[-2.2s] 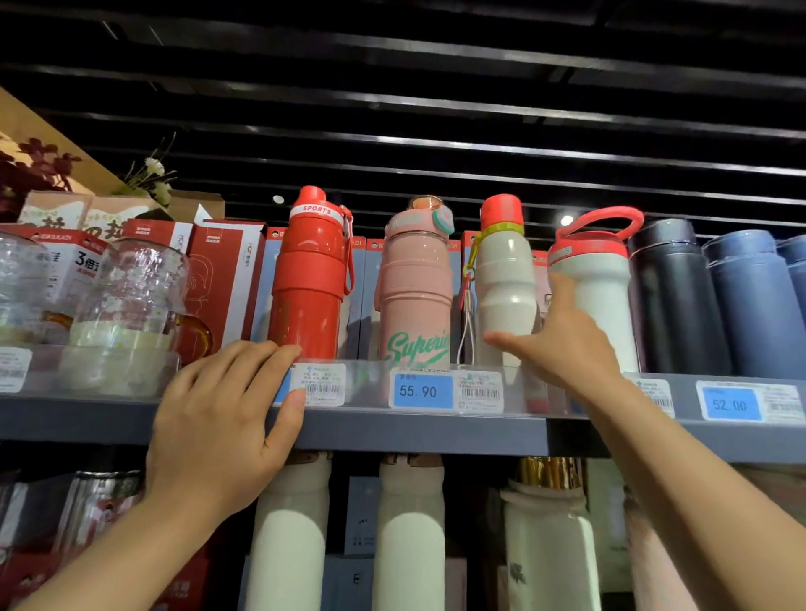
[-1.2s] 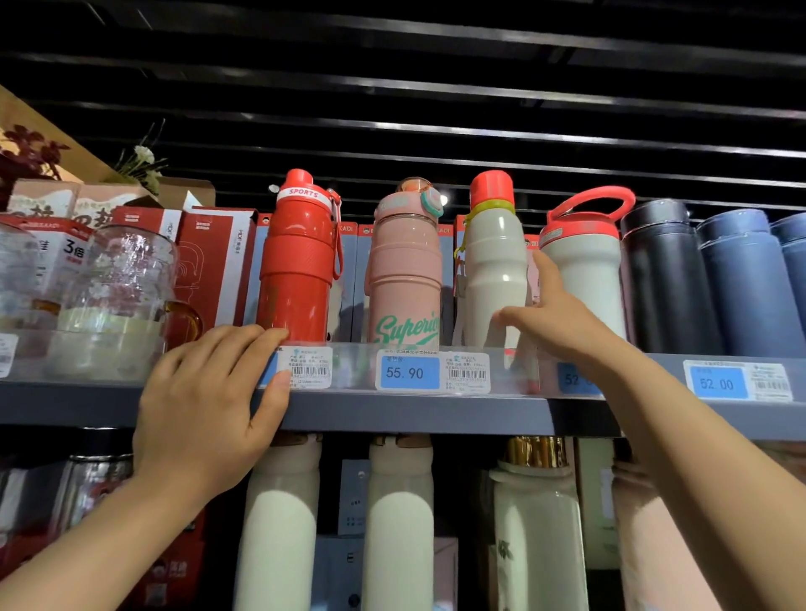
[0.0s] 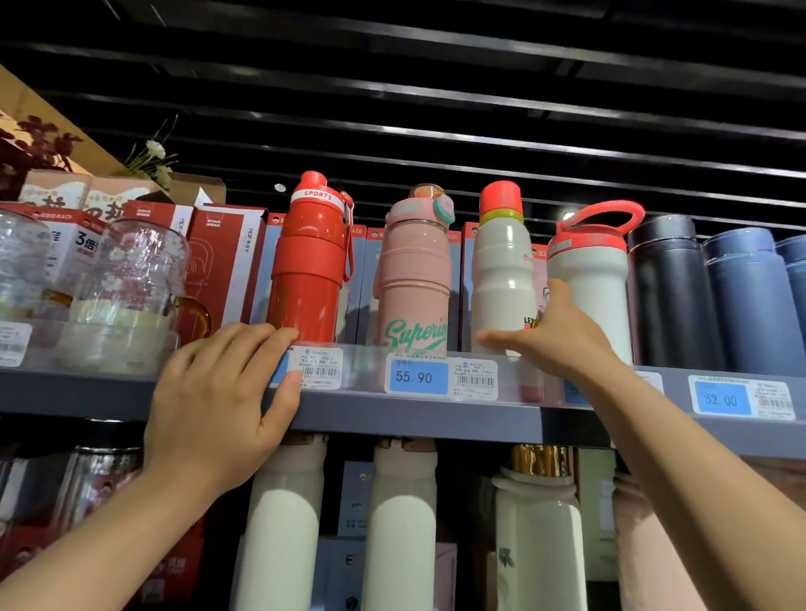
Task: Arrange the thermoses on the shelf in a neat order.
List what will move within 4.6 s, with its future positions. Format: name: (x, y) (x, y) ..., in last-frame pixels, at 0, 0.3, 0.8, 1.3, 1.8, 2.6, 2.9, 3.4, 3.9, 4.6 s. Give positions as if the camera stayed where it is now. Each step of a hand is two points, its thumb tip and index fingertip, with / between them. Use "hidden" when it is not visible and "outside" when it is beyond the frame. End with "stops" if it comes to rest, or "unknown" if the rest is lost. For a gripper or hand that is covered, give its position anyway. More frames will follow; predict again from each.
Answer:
left hand: (287, 368)/(281, 333) (288, 368)/(282, 333) (287, 368)/(282, 333) (288, 367)/(283, 332) (288, 365)/(281, 333) (546, 393)/(523, 350) (544, 392)/(518, 352) (550, 388)/(521, 352) (572, 385)/(523, 352) (559, 395)/(524, 356)
right hand: (478, 335)/(539, 290) (490, 340)/(534, 278) (470, 339)/(526, 311) (471, 333)/(534, 300) (469, 333)/(535, 296) (583, 328)/(617, 275) (572, 338)/(634, 270) (597, 339)/(632, 277) (592, 345)/(632, 281) (578, 345)/(622, 290)

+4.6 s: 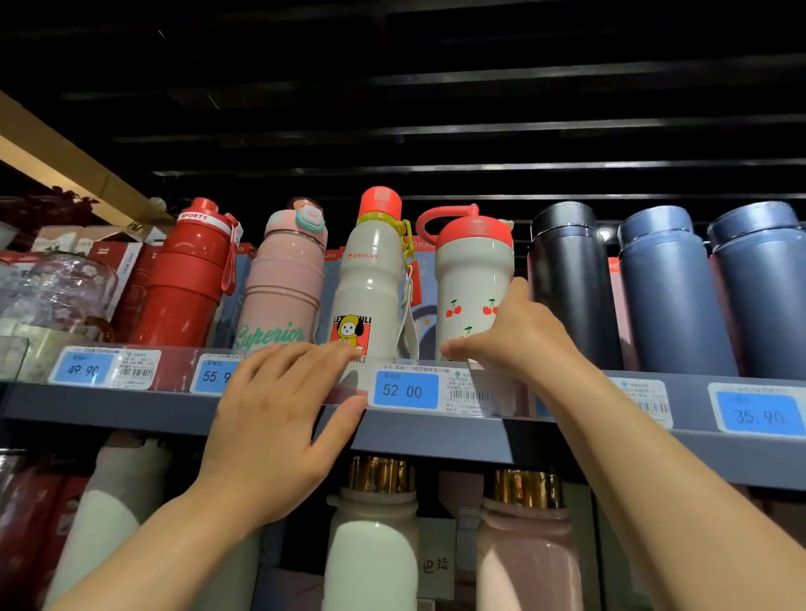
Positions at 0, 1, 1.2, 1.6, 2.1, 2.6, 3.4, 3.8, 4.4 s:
left hand: (359, 393)/(354, 356) (426, 389)/(405, 349) (426, 390)/(405, 350) (426, 391)/(405, 351) (426, 391)/(403, 354) (424, 392)/(402, 355) (640, 404)/(600, 362) stops
right hand: (440, 346)/(510, 287) (532, 338)/(616, 264) (529, 329)/(618, 262) (538, 341)/(621, 272) (547, 342)/(625, 271) (535, 340)/(626, 273) (682, 332)/(720, 259) (667, 342)/(723, 255) (660, 337)/(733, 258)

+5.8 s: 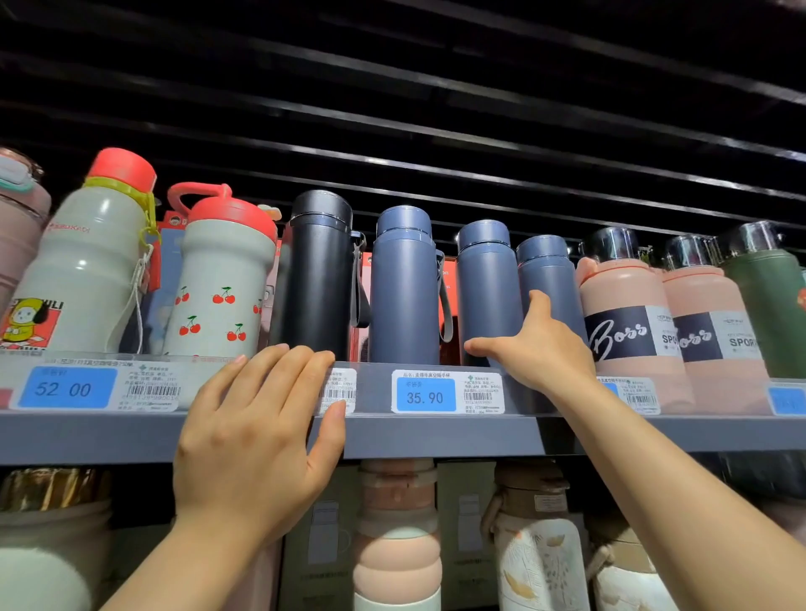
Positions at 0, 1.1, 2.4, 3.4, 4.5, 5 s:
shorter blue thermos: (552, 292) (552, 292) (558, 303) (577, 296) (559, 297) (559, 298)
left hand: (325, 392)/(313, 350) (343, 397)/(318, 359) (501, 397)/(468, 363) (503, 400)/(468, 368) (507, 403)/(473, 373) (530, 393)/(498, 370)
right hand: (468, 339)/(530, 297) (470, 323)/(524, 275) (543, 347)/(594, 286) (548, 350)/(612, 284) (526, 354)/(580, 309) (520, 362)/(575, 317)

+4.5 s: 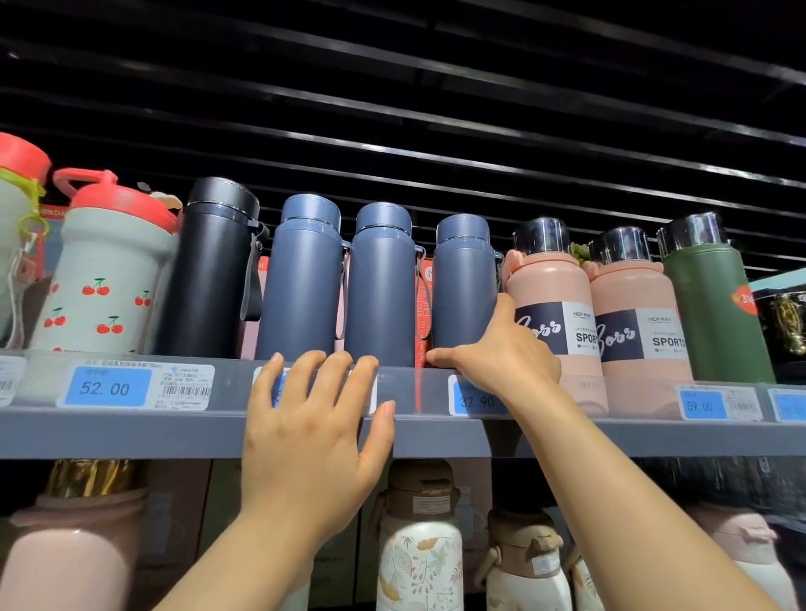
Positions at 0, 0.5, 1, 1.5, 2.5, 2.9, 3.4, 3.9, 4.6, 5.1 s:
shorter blue thermos: (463, 292) (464, 293) (465, 293) (434, 298) hidden hidden hidden hidden hidden hidden
left hand: (375, 403)/(357, 370) (408, 393)/(392, 368) (407, 392)/(393, 373) (74, 390)/(82, 344) outside outside outside outside outside outside
right hand: (427, 351)/(494, 305) (422, 359)/(491, 313) (422, 352)/(494, 310) (220, 342)/(258, 288) outside outside outside outside outside outside

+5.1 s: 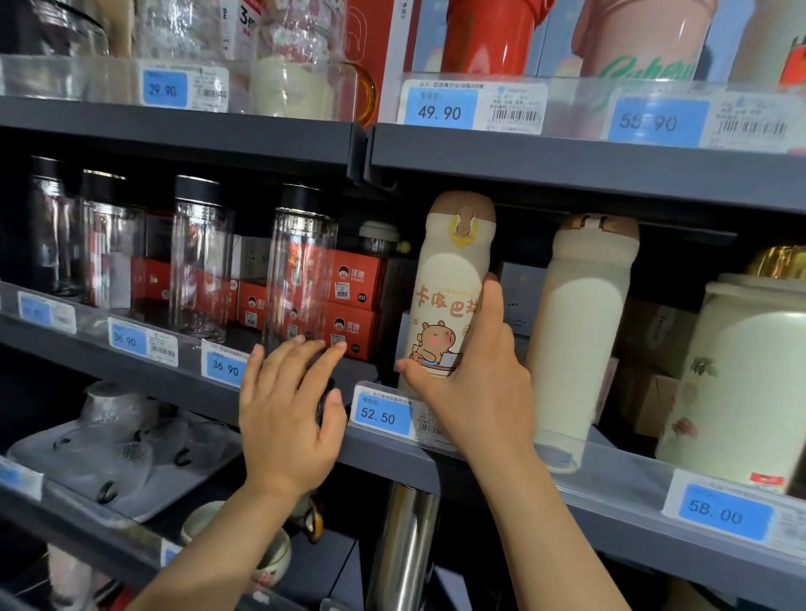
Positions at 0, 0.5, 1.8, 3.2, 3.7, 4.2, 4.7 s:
cream capybara thermos with brown lid: (576, 338) (576, 338) (575, 335) (558, 334) stops
left hand: (332, 382)/(335, 343) (330, 385)/(334, 344) (329, 385)/(331, 349) (331, 385)/(330, 348) (388, 421)/(367, 366) (561, 480)/(563, 417) (562, 481)/(563, 419)
right hand: (397, 359)/(488, 271) (421, 358)/(507, 278) (516, 365)/(636, 290) (509, 380)/(618, 288) (685, 409)/(767, 348) (683, 410)/outside (714, 408)/outside

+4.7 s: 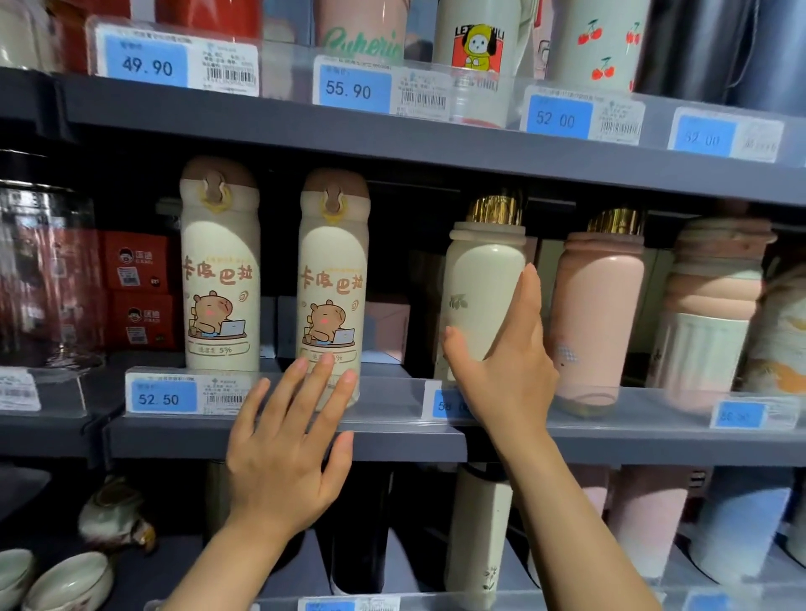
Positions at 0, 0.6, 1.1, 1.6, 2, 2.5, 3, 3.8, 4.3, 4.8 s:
cream floral thermos with gold cap: (479, 302) (472, 304) (466, 305) (458, 307) (462, 299) (462, 299) (462, 299) (462, 299) (462, 299) (471, 299)
pink floral thermos with gold cap: (594, 315) (594, 315) (594, 315) (594, 315) (574, 311) (569, 314) (574, 314) (575, 316) (555, 314) (558, 316)
left hand: (344, 414)/(342, 362) (344, 413)/(342, 360) (343, 413)/(343, 361) (344, 417)/(338, 364) (516, 418)/(520, 360) (522, 413)/(514, 363) (526, 419)/(514, 366) (525, 418)/(513, 365) (532, 417)/(523, 366) (500, 337)/(460, 242)
right hand: (453, 329)/(530, 264) (429, 326)/(529, 259) (437, 336)/(502, 268) (441, 348)/(488, 275) (563, 331)/(665, 272) (586, 349)/(639, 266) (552, 351)/(645, 270) (570, 348)/(639, 267) (558, 350)/(613, 271) (553, 347)/(627, 269)

